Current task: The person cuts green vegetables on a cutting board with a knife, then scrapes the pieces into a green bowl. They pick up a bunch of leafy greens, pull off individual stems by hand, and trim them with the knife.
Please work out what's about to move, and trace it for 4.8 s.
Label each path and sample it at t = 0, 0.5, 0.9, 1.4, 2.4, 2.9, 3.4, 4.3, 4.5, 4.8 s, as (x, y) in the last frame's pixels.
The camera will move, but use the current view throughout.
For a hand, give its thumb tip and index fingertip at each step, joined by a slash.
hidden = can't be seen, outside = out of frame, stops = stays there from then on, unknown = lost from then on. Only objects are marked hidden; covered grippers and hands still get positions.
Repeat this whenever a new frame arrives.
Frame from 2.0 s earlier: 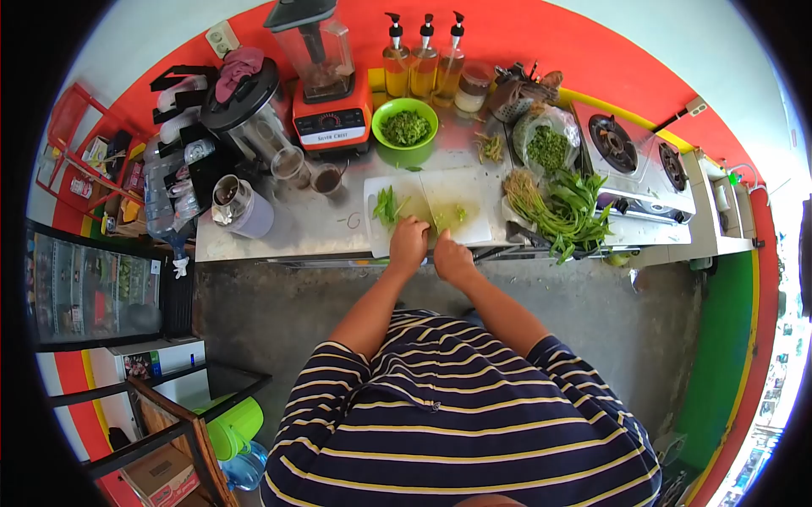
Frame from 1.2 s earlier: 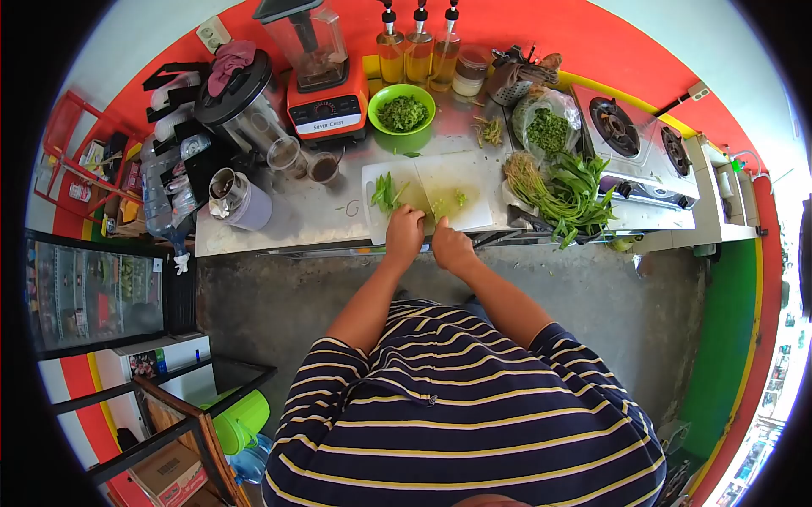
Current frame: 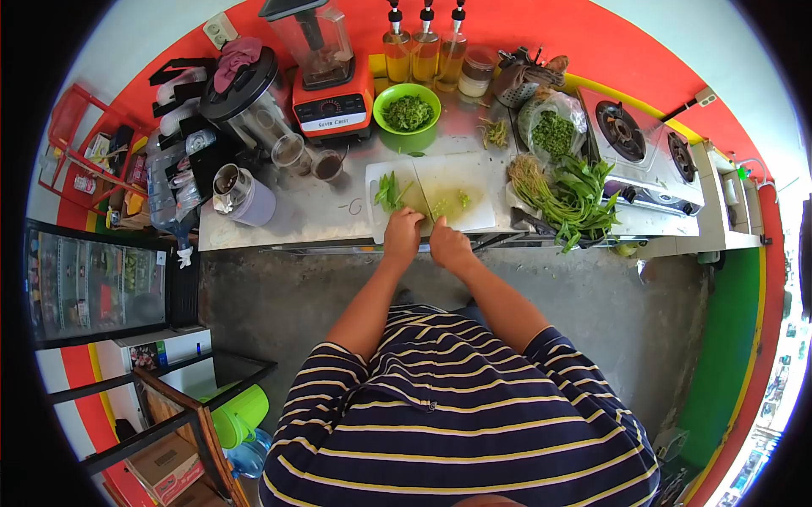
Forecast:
kitchen knife: (429, 209) (427, 207) (426, 208) (427, 208) (461, 207) (473, 207) (444, 212) (439, 203) stops
green vegetable stem: (402, 194) (402, 194) (402, 194) (402, 194) (401, 189) (432, 197) (427, 214) stops
left hand: (417, 217)/(423, 215) (417, 218)/(421, 215) (417, 217)/(420, 216) (418, 218)/(420, 216) (401, 193)/(398, 181) (426, 195)/(425, 191) (417, 222)/(421, 212) (413, 218)/(420, 211) stops
right hand: (438, 240)/(445, 226) (439, 237)/(446, 225) (436, 236)/(442, 225) (437, 241)/(444, 232) (467, 237)/(477, 229) (475, 233)/(484, 222) (448, 239)/(461, 236) (446, 234)/(453, 226) (453, 227)/(459, 220) (443, 235)/(451, 228)

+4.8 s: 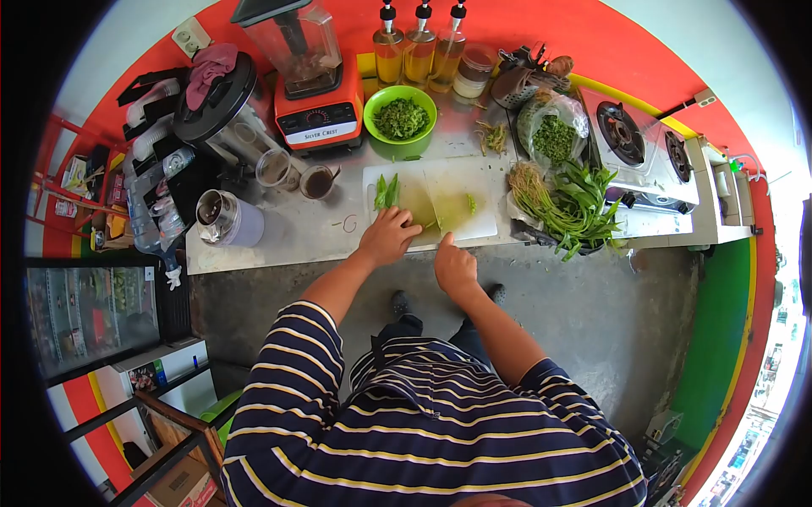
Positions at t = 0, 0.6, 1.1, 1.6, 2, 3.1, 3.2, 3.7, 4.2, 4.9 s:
kitchen knife: (438, 222) (439, 218) (435, 218) (432, 220) (431, 219) (433, 228) (433, 228) (430, 214) (434, 231) (463, 234)
left hand: (411, 234)/(418, 229) (411, 237)/(424, 225) (410, 237)/(424, 225) (411, 238)/(423, 226) (410, 237)/(425, 225) (411, 236)/(425, 224) (411, 237)/(424, 224) (412, 236)/(424, 222) (414, 234)/(415, 217) (396, 223)/(386, 214)
right hand: (444, 251)/(451, 243) (446, 243)/(453, 234) (443, 247)/(451, 236) (439, 252)/(446, 244) (439, 249)/(446, 237) (447, 257)/(452, 249) (444, 259)/(451, 251) (442, 245)/(448, 233) (450, 265)/(455, 256) (483, 261)/(483, 248)

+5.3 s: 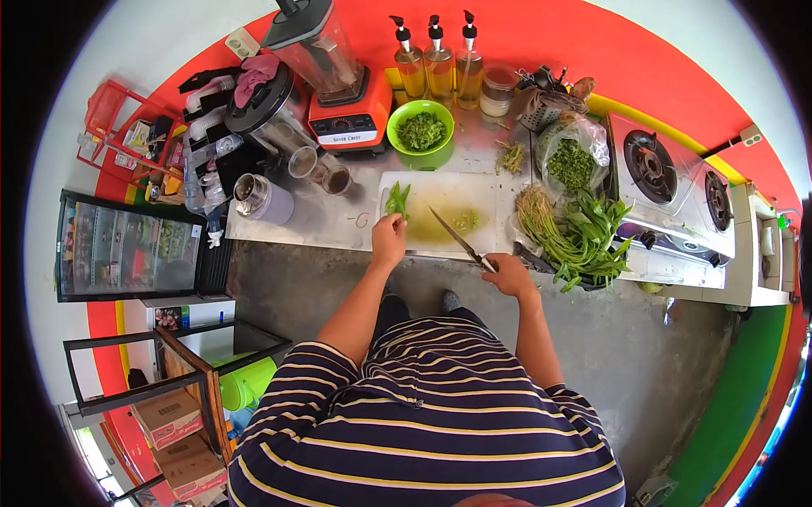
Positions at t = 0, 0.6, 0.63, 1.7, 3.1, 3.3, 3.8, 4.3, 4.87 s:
kitchen knife: (467, 247) (479, 228) (477, 229) (451, 233) (446, 231) (446, 229) (442, 231) (441, 229) (439, 240)
green vegetable stem: (407, 219) (434, 239) (433, 238) (446, 234) (438, 236) stops
left hand: (404, 219)/(402, 215) (417, 238)/(417, 232) (416, 237)/(417, 230) (434, 241)/(440, 235) (423, 250)/(434, 237) (422, 251)/(433, 238) (421, 252)/(429, 233) (420, 256)/(426, 235) (419, 251)/(423, 230)
right hand: (483, 273)/(487, 260) (480, 252)/(490, 245) (478, 253)/(488, 245) (452, 252)/(465, 252) (444, 255)/(459, 251) (445, 250)/(458, 247) (441, 260)/(453, 252) (443, 259)/(452, 250) (442, 269)/(452, 261)

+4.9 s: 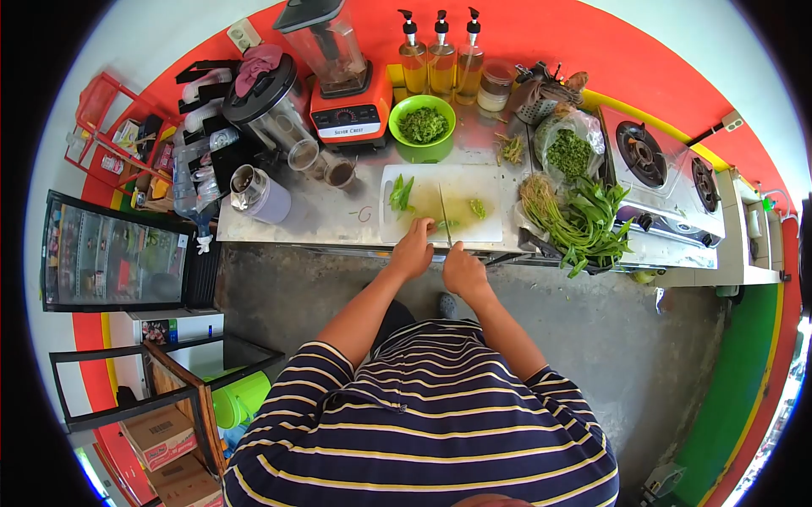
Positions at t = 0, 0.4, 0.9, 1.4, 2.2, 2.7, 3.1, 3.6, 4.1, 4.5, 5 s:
kitchen knife: (448, 229) (445, 233) (446, 227) (446, 227) (465, 225) (457, 224) (456, 221) (454, 215) (455, 221) (454, 221) (453, 228)
left hand: (428, 242)/(431, 220) (427, 242)/(430, 219) (428, 241)/(431, 221) (427, 242)/(430, 222) (447, 238)/(456, 218) (439, 233)/(441, 216) (442, 224)/(441, 222) (440, 222)/(438, 220) (439, 224)/(438, 214) (440, 227)/(433, 210) (438, 226)/(429, 214)
right hand: (452, 259)/(461, 250) (449, 264)/(458, 251) (451, 258)/(459, 247) (451, 253)/(460, 240) (469, 254)/(477, 244) (462, 251)/(469, 241) (462, 252)/(469, 238) (460, 244)/(467, 232) (463, 247)/(470, 234) (463, 250)/(471, 238) (459, 254)/(467, 241)

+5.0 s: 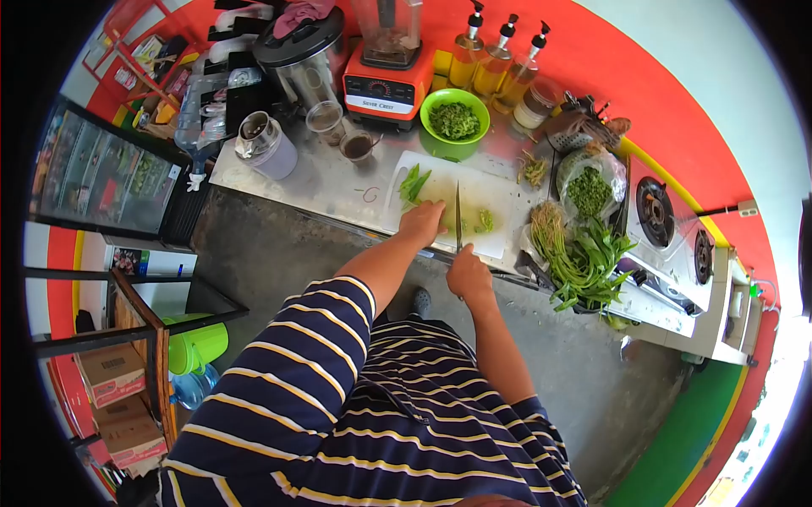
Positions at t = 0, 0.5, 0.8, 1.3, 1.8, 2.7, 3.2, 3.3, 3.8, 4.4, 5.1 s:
kitchen knife: (458, 233) (454, 237) (455, 231) (455, 227) (447, 221) (451, 220) (449, 236) (448, 241) (491, 238) (460, 248) (483, 240)
green vegetable stem: hidden hidden hidden hidden hidden hidden (404, 193) (404, 193) (405, 188) (401, 205) (423, 218)
left hand: (443, 227)/(438, 212) (444, 227)/(436, 216) (443, 229)/(434, 222) (439, 224)/(436, 221) (434, 229)/(433, 224) (438, 223)/(434, 214) (401, 203)/(397, 191) (400, 202)/(395, 189) (404, 189)/(398, 180) (407, 201)/(406, 199) (421, 220)/(420, 214)
right hand: (458, 261)/(468, 251) (452, 268)/(464, 256) (455, 260)/(467, 247) (454, 255)/(465, 243) (443, 255)/(457, 245) (447, 248)/(458, 239) (447, 262)/(458, 253) (447, 269)/(456, 258) (480, 271)/(492, 259) (460, 276)/(467, 266) (479, 264)/(489, 255)

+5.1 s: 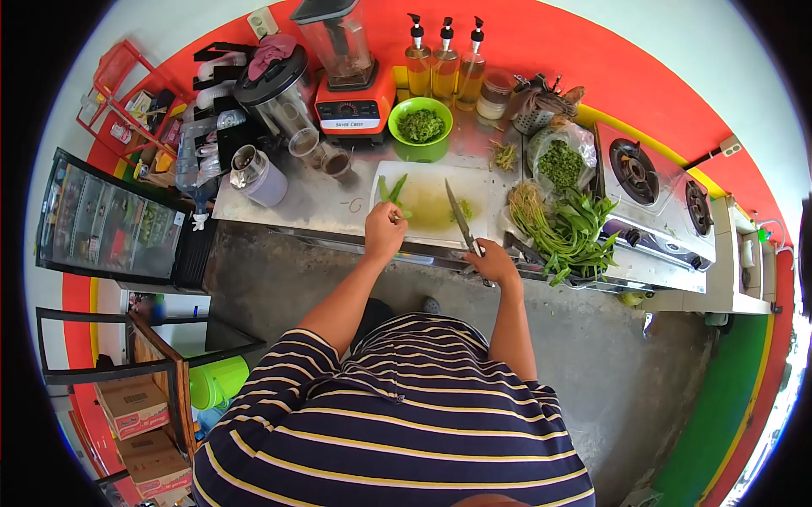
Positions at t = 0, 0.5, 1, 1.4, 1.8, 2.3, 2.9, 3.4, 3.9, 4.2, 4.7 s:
kitchen knife: (464, 228) (471, 231) (465, 231) (448, 225) (437, 218) (432, 216) (428, 210) (424, 213) (426, 217) stops
green vegetable stem: (401, 214) (410, 213) (429, 216) (424, 218) (422, 220) (422, 222) (422, 220) (420, 222) stops
left hand: (400, 217)/(397, 212) (415, 209)/(411, 204) (435, 217)/(434, 212) (430, 219)/(429, 213) (428, 219)/(426, 215) (421, 220)/(421, 216) (419, 219)/(420, 217) stops
right hand: (464, 251)/(473, 242) (477, 252)/(485, 244) (471, 251)/(478, 246) (448, 246)/(457, 245) (438, 237)/(447, 243) (431, 236)/(441, 240) (426, 228)/(439, 229) (425, 236)/(436, 232) (429, 240)/(439, 236) (432, 243)/(441, 236) (431, 249)/(438, 239)

